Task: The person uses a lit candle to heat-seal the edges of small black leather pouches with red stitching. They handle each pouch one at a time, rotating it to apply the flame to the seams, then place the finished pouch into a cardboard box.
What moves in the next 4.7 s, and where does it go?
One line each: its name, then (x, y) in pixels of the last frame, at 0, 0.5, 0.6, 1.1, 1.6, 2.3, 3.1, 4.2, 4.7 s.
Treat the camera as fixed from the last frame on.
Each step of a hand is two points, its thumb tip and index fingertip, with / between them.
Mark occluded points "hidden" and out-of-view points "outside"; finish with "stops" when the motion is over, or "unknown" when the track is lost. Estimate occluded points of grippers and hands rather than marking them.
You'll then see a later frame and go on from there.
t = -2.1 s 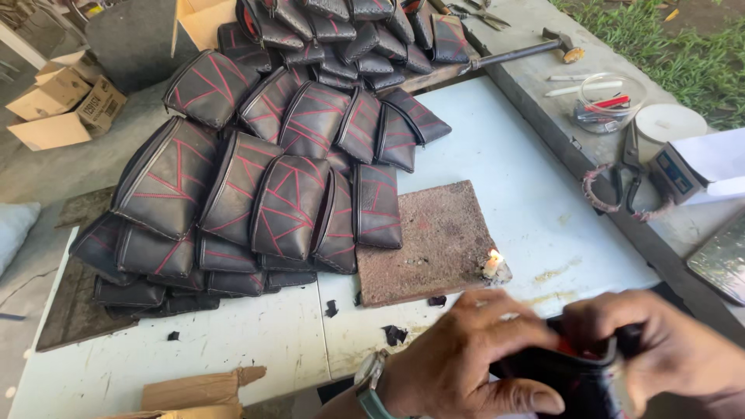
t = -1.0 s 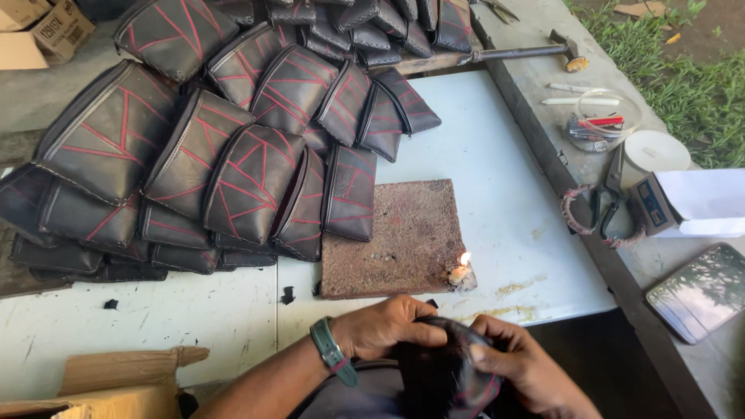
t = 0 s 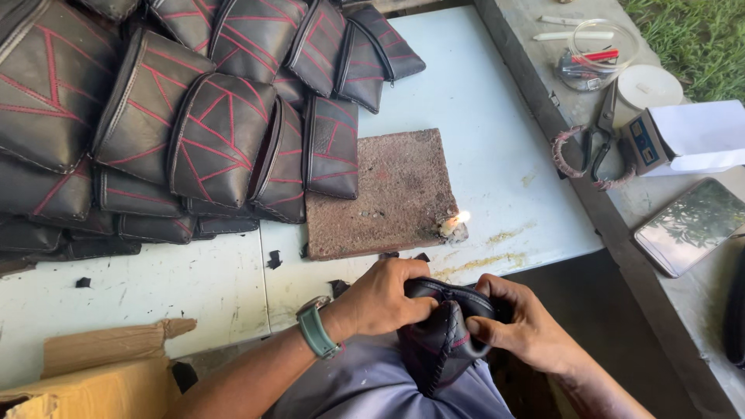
black leather pouch with red stitching: (446, 335) (447, 318) (444, 320) (457, 317) (461, 306) stops
left hand: (432, 304)/(427, 291) (433, 284)/(429, 264) (433, 283)/(431, 270) (439, 277)/(439, 265) stops
right hand: (469, 321)/(481, 317) (466, 293)/(485, 289) (466, 293)/(485, 290) (479, 289)/(490, 285) (482, 279)/(495, 280) (486, 270)/(497, 271) (484, 268)/(497, 268) stops

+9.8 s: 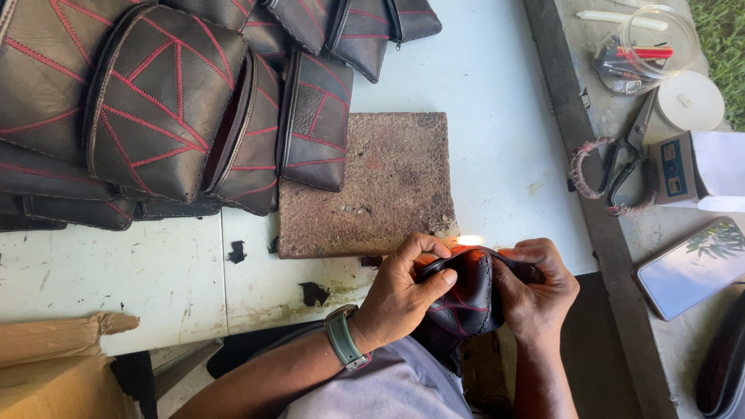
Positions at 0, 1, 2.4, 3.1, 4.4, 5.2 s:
black leather pouch with red stitching: (467, 296) (401, 317) (423, 370) outside (447, 322) (480, 320)
left hand: (454, 278)/(447, 257) (414, 391)/(420, 383) (390, 376)/(387, 396) outside (437, 303)/(425, 291) (467, 305)/(473, 290)
right hand: (490, 258)/(506, 258) (542, 322)/(520, 303) (495, 416)/(481, 335) outside/(530, 410) (454, 308)/(459, 302) (504, 297)/(521, 301)

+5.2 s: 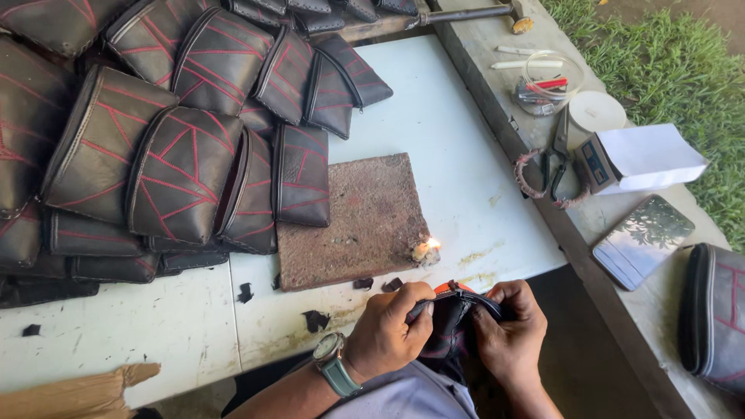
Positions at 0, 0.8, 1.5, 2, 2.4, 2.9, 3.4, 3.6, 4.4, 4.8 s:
black leather pouch with red stitching: (452, 326) (448, 310) (446, 311) (446, 317) (447, 319) (445, 341) (434, 370) (425, 373) (387, 315) (414, 321)
left hand: (431, 311)/(431, 295) (427, 299)/(425, 297) (423, 296)/(421, 292) (423, 310)/(420, 305) (425, 306)/(419, 302) (421, 372)/(423, 366) (411, 359)/(417, 339) (411, 354)/(427, 340) (383, 323)/(405, 290) (407, 338)/(422, 314)
right hand: (478, 305)/(492, 305) (478, 279)/(495, 285) (479, 278)/(494, 282) (476, 287)/(492, 291) (477, 285)/(492, 288) (472, 347)/(486, 324) (455, 363)/(456, 350) (456, 396)/(473, 392) (463, 353)/(416, 290) (425, 345)/(426, 272)

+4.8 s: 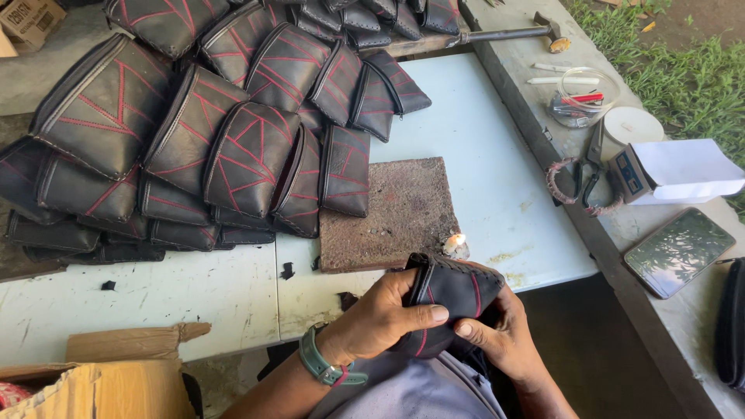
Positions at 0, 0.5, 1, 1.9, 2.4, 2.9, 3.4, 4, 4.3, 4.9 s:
black leather pouch with red stitching: (448, 305) (488, 323) (493, 328) (500, 317) (498, 316) (498, 314) (513, 366) (512, 368) (514, 366) (495, 361)
left hand: (442, 314)/(456, 297) (454, 303)/(443, 281) (465, 297)/(463, 294) (473, 298)/(468, 316) (471, 293)/(468, 314) (469, 292)/(466, 313) (477, 304)/(466, 307) (476, 313)/(462, 287) (481, 315)/(468, 290) (460, 285)/(458, 287)
right hand: (457, 327)/(461, 267) (492, 329)/(498, 314) (499, 338)/(503, 309) (503, 315)/(512, 299) (498, 310)/(508, 294) (496, 307)/(507, 290) (510, 316)/(518, 284) (513, 319)/(516, 301) (518, 306)/(516, 293) (489, 313)/(502, 290)

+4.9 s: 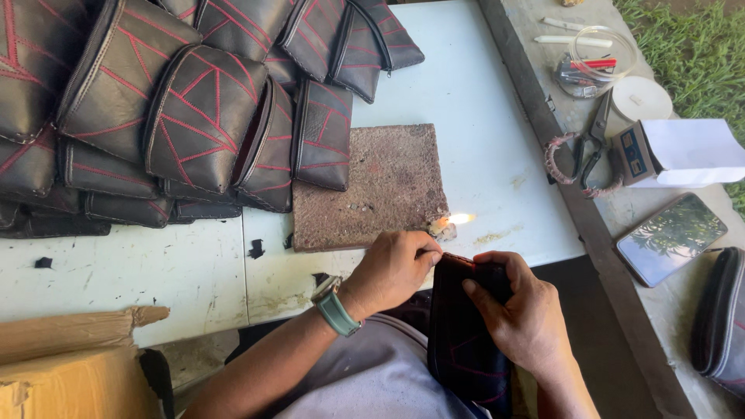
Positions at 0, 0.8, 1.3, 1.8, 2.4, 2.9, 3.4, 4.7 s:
black leather pouch with red stitching: (470, 332) (478, 334) (472, 326) (483, 331) (490, 321) (494, 317) (492, 317) (468, 304)
left hand: (438, 253)/(436, 255) (443, 255)/(441, 247) (441, 250)/(434, 251) (459, 269)/(456, 244) (457, 252)/(466, 256) (457, 249)/(465, 252) (456, 252)/(463, 255) (410, 295)/(414, 261)
right hand: (468, 283)/(483, 260) (482, 274)/(490, 258) (467, 283)/(483, 257) (488, 264)/(488, 252) (489, 246)/(477, 244) (490, 239)/(478, 238) (491, 241)/(480, 239) (506, 329)/(510, 288)

